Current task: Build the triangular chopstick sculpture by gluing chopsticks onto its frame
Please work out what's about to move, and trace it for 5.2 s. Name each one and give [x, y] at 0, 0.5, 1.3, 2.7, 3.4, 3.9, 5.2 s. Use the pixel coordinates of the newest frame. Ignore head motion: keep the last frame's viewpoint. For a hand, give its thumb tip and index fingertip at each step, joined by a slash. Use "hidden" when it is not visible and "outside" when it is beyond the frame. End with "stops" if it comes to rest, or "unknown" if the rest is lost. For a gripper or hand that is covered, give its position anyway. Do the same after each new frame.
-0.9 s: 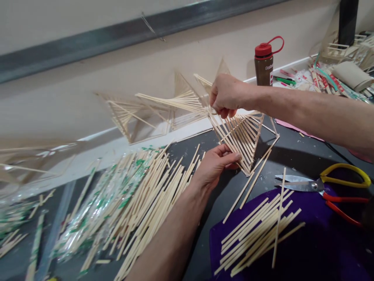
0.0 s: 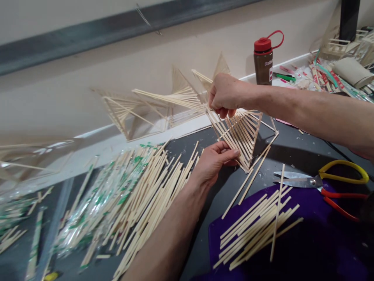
triangular chopstick sculpture: [244, 136] [244, 137] [243, 137] [242, 135] [251, 143] stops
single wooden chopstick: [223, 134] [224, 135] [223, 134] [222, 135] [232, 135] [233, 133] [236, 133]
left hand: [243, 153]/[237, 152] [243, 152]/[237, 150] [244, 152]/[236, 152] [238, 152]/[232, 153] [234, 155]/[229, 152] stops
right hand: [215, 109]/[216, 114] [217, 109]/[217, 115] [216, 109]/[213, 113] [260, 105]/[259, 113] [278, 136]/[270, 137] [232, 102]/[235, 105] [240, 105]/[241, 109]

